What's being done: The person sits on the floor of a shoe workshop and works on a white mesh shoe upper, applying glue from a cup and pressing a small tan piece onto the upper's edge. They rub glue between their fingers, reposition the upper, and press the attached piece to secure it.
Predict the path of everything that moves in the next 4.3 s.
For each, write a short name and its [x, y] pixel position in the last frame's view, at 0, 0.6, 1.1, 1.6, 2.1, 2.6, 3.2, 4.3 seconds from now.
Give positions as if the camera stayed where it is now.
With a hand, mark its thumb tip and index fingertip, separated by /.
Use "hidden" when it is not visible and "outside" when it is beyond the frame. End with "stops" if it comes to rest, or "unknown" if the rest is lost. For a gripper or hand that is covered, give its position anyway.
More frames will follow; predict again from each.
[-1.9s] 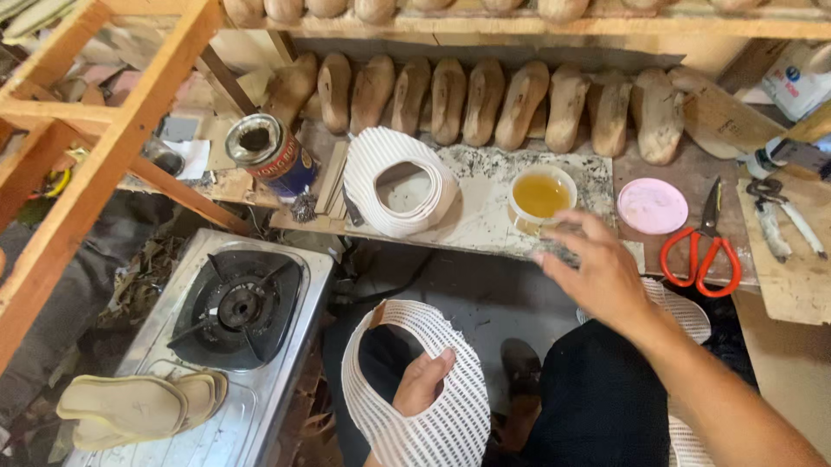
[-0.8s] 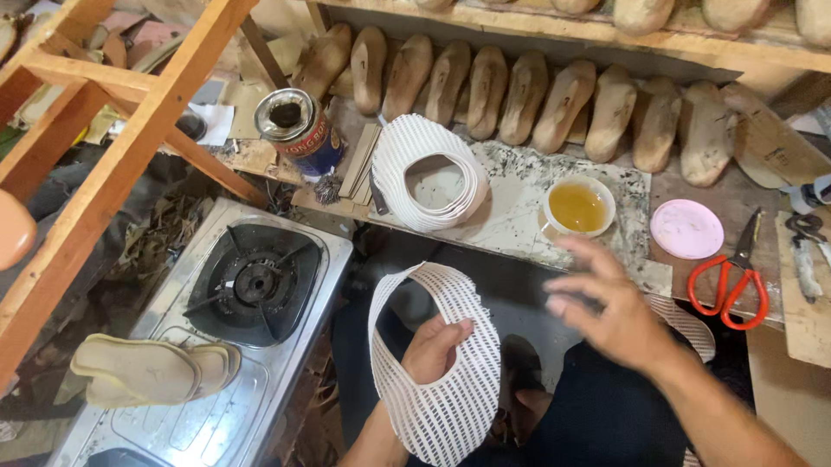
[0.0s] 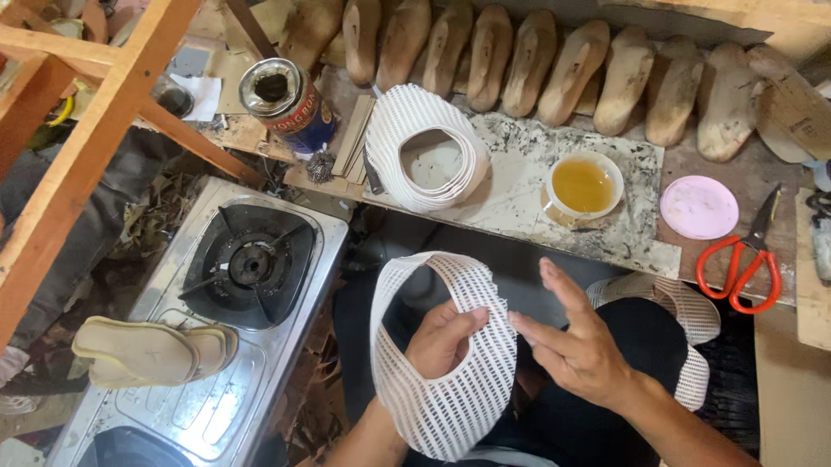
white mesh shoe upper with tan tab: [457, 374] [461, 368] [473, 383] [478, 371] [500, 377] [488, 366] [491, 372] [503, 368]
left hand: [476, 313]/[493, 309] [463, 295]/[477, 293] [490, 340]/[504, 350] [493, 326]/[513, 337] [520, 335]/[540, 340] [501, 315]/[522, 320] [509, 322]/[530, 326] [515, 319]/[538, 316]
right hand: [537, 342]/[512, 324] [526, 360]/[523, 316] [573, 229]/[598, 190] [583, 317]/[581, 289] [582, 355]/[557, 340] [581, 352]/[561, 335] [573, 293]/[574, 255] [573, 317]/[560, 292]

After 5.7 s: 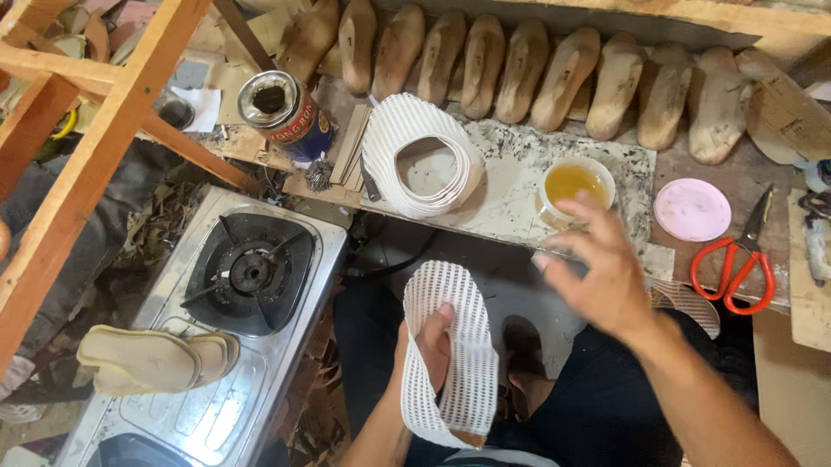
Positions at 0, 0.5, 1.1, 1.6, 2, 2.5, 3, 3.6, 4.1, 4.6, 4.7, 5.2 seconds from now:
white mesh shoe upper with tan tab: [457, 344] [475, 354] [460, 357] [468, 352] [475, 354] [461, 351] [464, 354] [488, 359] [472, 349] [479, 352] [480, 355] [480, 342]
left hand: [445, 308]/[457, 301] [471, 331]/[494, 314] [452, 320]/[472, 330] [461, 321]/[480, 321] [475, 328]/[490, 314] [455, 319]/[466, 312] [459, 319]/[473, 322] [490, 330]/[502, 313] [459, 309]/[478, 312] [478, 324]/[490, 333] [478, 324]/[490, 335] [478, 312]/[491, 314]
right hand: [543, 265]/[550, 248] [518, 306]/[501, 277] [551, 233]/[567, 193] [544, 284]/[542, 271] [519, 309]/[506, 280] [547, 257]/[548, 225] [556, 246]/[569, 243] [529, 328]/[506, 301] [534, 335]/[511, 331] [557, 235]/[572, 202] [559, 231]/[576, 195] [534, 337]/[522, 308]

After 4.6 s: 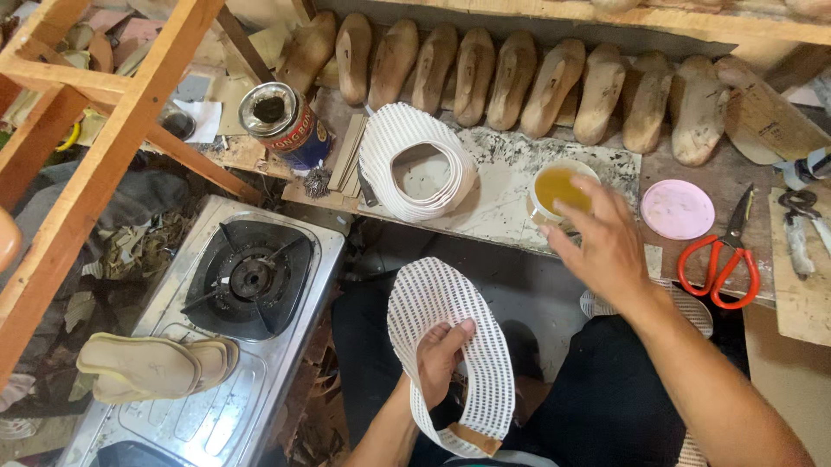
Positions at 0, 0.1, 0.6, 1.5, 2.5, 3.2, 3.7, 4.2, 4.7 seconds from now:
white mesh shoe upper with tan tab: [470, 350] [471, 352] [471, 340] [457, 329] [457, 317] [467, 324] [468, 317] [475, 346] [449, 343]
left hand: [469, 322]/[481, 332] [469, 322]/[481, 333] [469, 310]/[481, 312] [456, 295]/[467, 294] [465, 313]/[476, 320] [482, 322]/[499, 324] [478, 317]/[494, 321] [487, 319]/[479, 317] [460, 322]/[469, 313]
right hand: [543, 235]/[556, 202] [545, 231]/[561, 196] [523, 333]/[511, 305] [519, 344]/[503, 320] [548, 285]/[551, 272] [519, 338]/[502, 311] [531, 351]/[504, 332] [513, 346]/[517, 286] [565, 234]/[581, 222]

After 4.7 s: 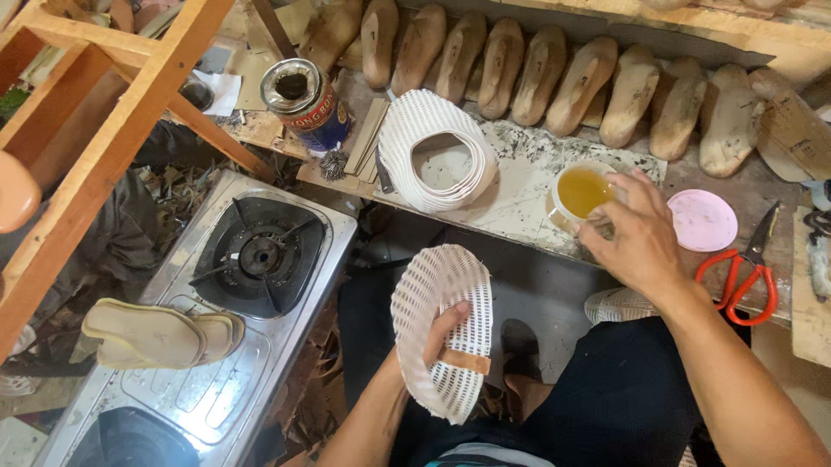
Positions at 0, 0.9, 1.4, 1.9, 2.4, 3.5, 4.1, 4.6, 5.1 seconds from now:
white mesh shoe upper with tan tab: [448, 331] [460, 324] [467, 362] [465, 342] [455, 341] [420, 322] [502, 332] outside outside
left hand: [461, 310]/[470, 302] [475, 298]/[484, 294] [481, 323]/[493, 324] [482, 311]/[491, 306] [491, 317]/[502, 308] [474, 296]/[493, 303] [536, 348]/[546, 335] [475, 363]/[476, 360] [506, 385]/[501, 377]
right hand: [574, 230]/[592, 219] [521, 357]/[496, 344] [527, 343]/[503, 337] [519, 386]/[496, 366] [530, 360]/[510, 342] [556, 383]/[566, 352] [571, 395]/[627, 344] outside outside

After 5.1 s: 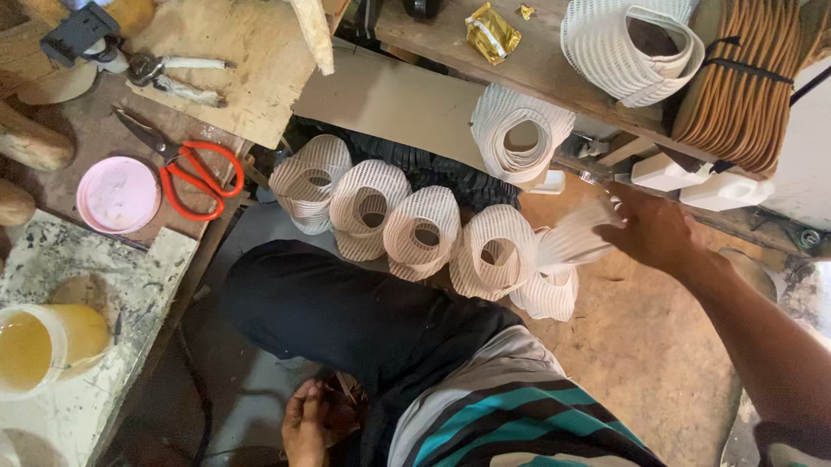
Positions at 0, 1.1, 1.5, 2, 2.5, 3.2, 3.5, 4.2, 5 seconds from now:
white mesh shoe upper with tan tab: [571, 240] [523, 274] [523, 274] hidden hidden hidden hidden hidden hidden
left hand: [311, 377]/[312, 371] [320, 372]/[321, 367] [313, 378]/[305, 347] [320, 393]/[358, 375] outside/[244, 430] [384, 368]/[322, 353] [374, 392]/[293, 395] [288, 443]/[230, 455] outside/[206, 429]
right hand: [593, 230]/[606, 178] [534, 266]/[563, 230] [391, 225]/[345, 211] [311, 337]/[261, 316] [306, 323]/[272, 305] [255, 342]/[222, 367] [247, 303]/[222, 310] [252, 310]/[224, 325] [260, 383]/[232, 415]

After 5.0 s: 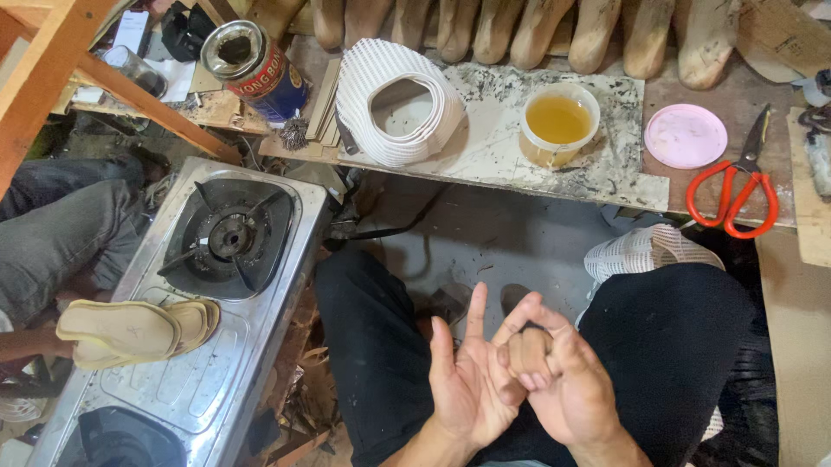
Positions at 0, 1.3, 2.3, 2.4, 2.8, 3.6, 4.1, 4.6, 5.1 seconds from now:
stack of white mesh shoe uppers: [396, 102] [396, 102] [396, 102] [396, 102] [396, 102] [396, 102] [388, 94] [382, 83] [393, 97]
left hand: [429, 317]/[486, 279] [428, 319]/[478, 283] [514, 340]/[524, 341] [506, 323]/[516, 342] [490, 392]/[477, 307] [471, 276]/[470, 239] [447, 172]/[417, 118] [435, 152]/[422, 131] [409, 159]/[400, 157]
right hand: [569, 336]/[525, 311] [564, 331]/[536, 287] [623, 322]/[572, 263] [610, 326]/[561, 267] [549, 325]/[539, 280] [604, 321]/[619, 275] [568, 325]/[560, 291] [555, 317]/[545, 285] [544, 321]/[541, 288]

